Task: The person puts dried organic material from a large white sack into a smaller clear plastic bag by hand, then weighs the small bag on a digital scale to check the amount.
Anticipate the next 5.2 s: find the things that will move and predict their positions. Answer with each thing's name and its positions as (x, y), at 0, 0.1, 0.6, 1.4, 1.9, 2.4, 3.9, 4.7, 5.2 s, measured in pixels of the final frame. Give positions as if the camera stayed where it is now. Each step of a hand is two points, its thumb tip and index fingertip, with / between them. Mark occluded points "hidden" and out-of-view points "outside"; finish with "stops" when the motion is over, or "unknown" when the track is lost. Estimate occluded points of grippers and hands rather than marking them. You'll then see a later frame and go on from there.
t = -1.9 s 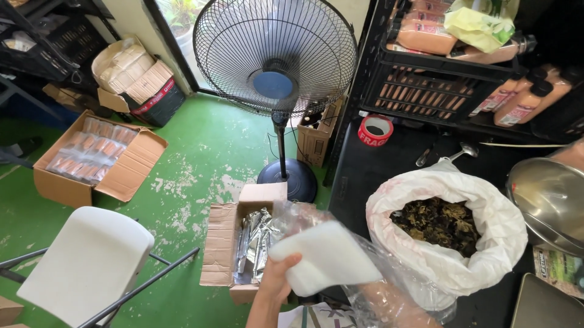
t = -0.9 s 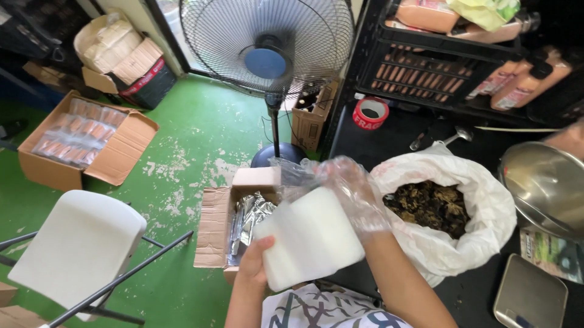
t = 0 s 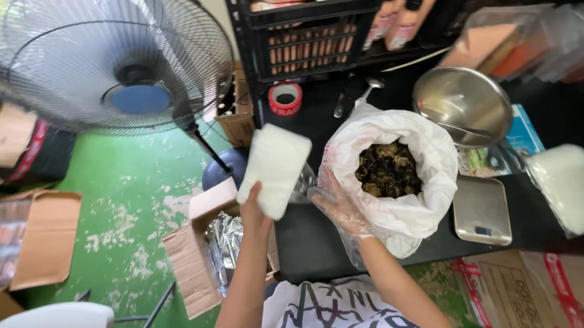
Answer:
stack of translucent plastic pouches: (276, 169) (281, 151) (298, 144) (303, 147) stops
large white sack of dried material: (390, 175) (395, 171) (396, 161) (395, 171) (404, 170) (416, 180) stops
small clear plastic pouch: hidden hidden hidden hidden (302, 136) (371, 151) (420, 162) (438, 188) (443, 181)
left hand: (260, 173)/(257, 175) (268, 160)/(267, 162) (301, 169)/(270, 155) (302, 165)/(302, 153) (298, 146)/(299, 144) (383, 184)/(383, 184) (428, 175)/(423, 178) (396, 179)/(386, 177) (408, 176)/(392, 163)
right hand: (318, 196)/(327, 166) (318, 197)/(331, 163) (315, 211)/(310, 181) (359, 208)/(363, 198) (369, 189)/(381, 166) (389, 172)/(384, 177) (439, 190)/(447, 190) (478, 208)/(479, 188) (479, 205)/(476, 185)

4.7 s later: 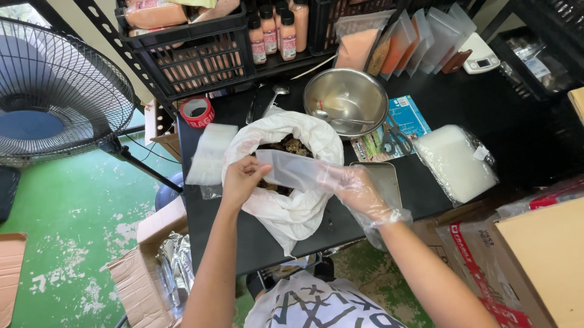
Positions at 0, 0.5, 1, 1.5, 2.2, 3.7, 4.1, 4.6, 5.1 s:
small clear plastic pouch: (297, 171) (292, 164) (287, 169) (290, 168) (251, 213) (263, 204) (272, 213) (292, 250) (293, 251)
clump of dark dried material: hidden hidden hidden hidden hidden (273, 187) (277, 196) (283, 203) (286, 207)
left hand: (271, 169)/(263, 168) (268, 163)/(252, 153) (257, 166)/(255, 165) (237, 167)/(243, 166) (246, 182)/(248, 191) (281, 219)/(256, 171) (288, 228)/(268, 180) (289, 233)/(296, 207) (285, 233)/(300, 207)
right hand: (315, 183)/(315, 165) (316, 180)/(317, 163) (301, 178)/(302, 165) (319, 171)/(315, 159) (296, 171)/(293, 161) (294, 188)/(275, 170) (296, 201)/(278, 185) (287, 209)/(270, 201) (297, 211)/(278, 206)

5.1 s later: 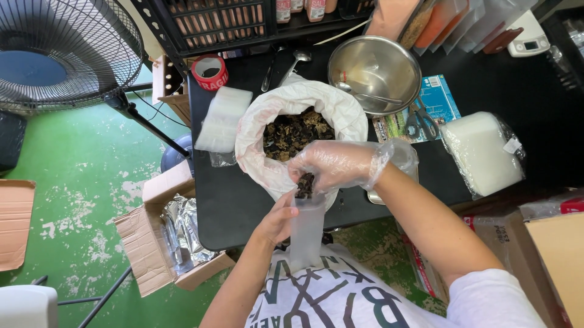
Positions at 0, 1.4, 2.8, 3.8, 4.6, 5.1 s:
left hand: (301, 212)/(317, 186) (311, 206)/(321, 186) (300, 212)/(321, 186) (299, 200)/(276, 176) (294, 198)/(293, 199) (300, 196)/(299, 199)
right hand: (316, 190)/(297, 184) (318, 203)/(295, 197) (311, 195)/(293, 190) (315, 196)/(291, 198) (317, 201)/(296, 192) (317, 200)/(298, 197)

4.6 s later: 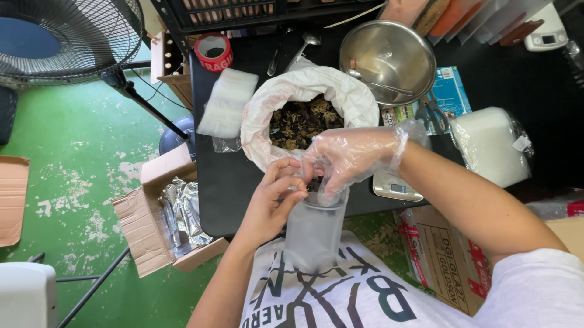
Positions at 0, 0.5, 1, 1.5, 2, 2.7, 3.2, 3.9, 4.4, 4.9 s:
small clear plastic pouch: (315, 230) (318, 227) (316, 228) (312, 234) (308, 228) (284, 194) (286, 228) (301, 227) (310, 227) (290, 203)
clump of dark dried material: (314, 183) (316, 182) (313, 181) (313, 186) (309, 180) (335, 134) (310, 201) (339, 183) (340, 161) (334, 196)
left hand: (304, 192)/(302, 193) (310, 191)/(309, 194) (309, 189)/(308, 194) (308, 194)/(309, 197) (298, 192)/(296, 195) (290, 203)/(285, 208) (280, 211)/(271, 201) (300, 226)/(303, 226) (292, 224)/(296, 223) (262, 200)/(266, 200)
right hand: (328, 196)/(305, 186) (328, 196)/(308, 191) (319, 198)/(317, 183) (315, 201)/(324, 182) (316, 192)/(309, 180) (341, 145)/(326, 125) (312, 206)/(297, 194) (337, 187)/(326, 170) (352, 176)/(354, 155) (336, 206)/(319, 182)

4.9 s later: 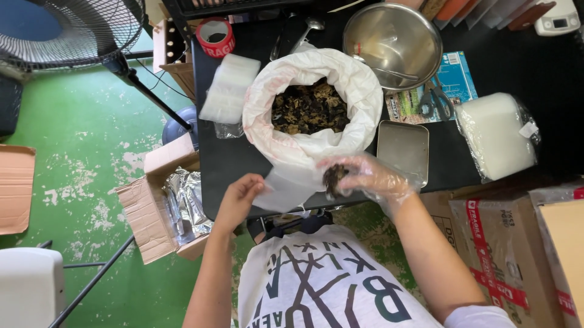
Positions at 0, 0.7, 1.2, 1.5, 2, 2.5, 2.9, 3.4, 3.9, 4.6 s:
small clear plastic pouch: (290, 187) (285, 183) (290, 158) (268, 122) (293, 90) (300, 111) (302, 105) (314, 96) (316, 100) (315, 104)
clump of dark dried material: (335, 179) (317, 183) (319, 163) (306, 181) (333, 180) (358, 164) (362, 157) (365, 151) (362, 132) (352, 133)
left hand: (262, 184)/(267, 183) (224, 149)/(272, 167) (281, 165)/(295, 151) (271, 140)/(294, 119) (311, 150)/(327, 119) (258, 106)/(252, 93) (273, 104)/(248, 86) (274, 86)/(273, 84) (273, 85)/(273, 88) (273, 86)/(273, 90)
right hand: (336, 189)/(320, 166) (319, 191)/(298, 171) (326, 165)/(308, 150) (322, 177)/(309, 168) (337, 189)/(313, 145) (368, 178)/(339, 111) (377, 160)/(339, 109) (383, 139)/(343, 101) (359, 130)/(360, 112) (352, 135)/(355, 119)

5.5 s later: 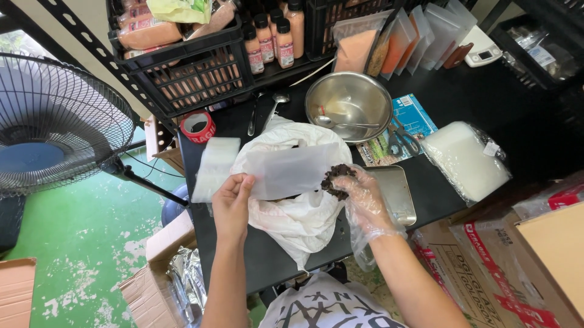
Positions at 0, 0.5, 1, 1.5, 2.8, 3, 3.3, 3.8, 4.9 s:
small clear plastic pouch: (292, 171) (296, 171) (268, 160) (265, 165) (229, 209) (227, 215) (257, 224) (288, 256) (300, 287)
clump of dark dried material: (339, 181) (345, 179) (295, 188) hidden hidden hidden hidden hidden hidden
clump of dark dried material: hidden hidden hidden hidden hidden (263, 175) (275, 163) (280, 201) (293, 238)
left hand: (250, 176)/(254, 180) (251, 184)/(257, 190) (230, 171)/(235, 173) (223, 174)/(229, 177) (199, 182)/(210, 162) (193, 188)/(216, 168) (234, 193)/(259, 177) (270, 212)/(316, 206) (282, 247)/(317, 234)
right hand: (332, 180)/(334, 168) (340, 181)/(345, 166) (307, 165)/(307, 146) (281, 160)/(299, 162) (263, 182)/(264, 169) (260, 190)/(260, 172) (275, 167)/(270, 146) (293, 213)/(274, 198) (309, 248)/(301, 238)

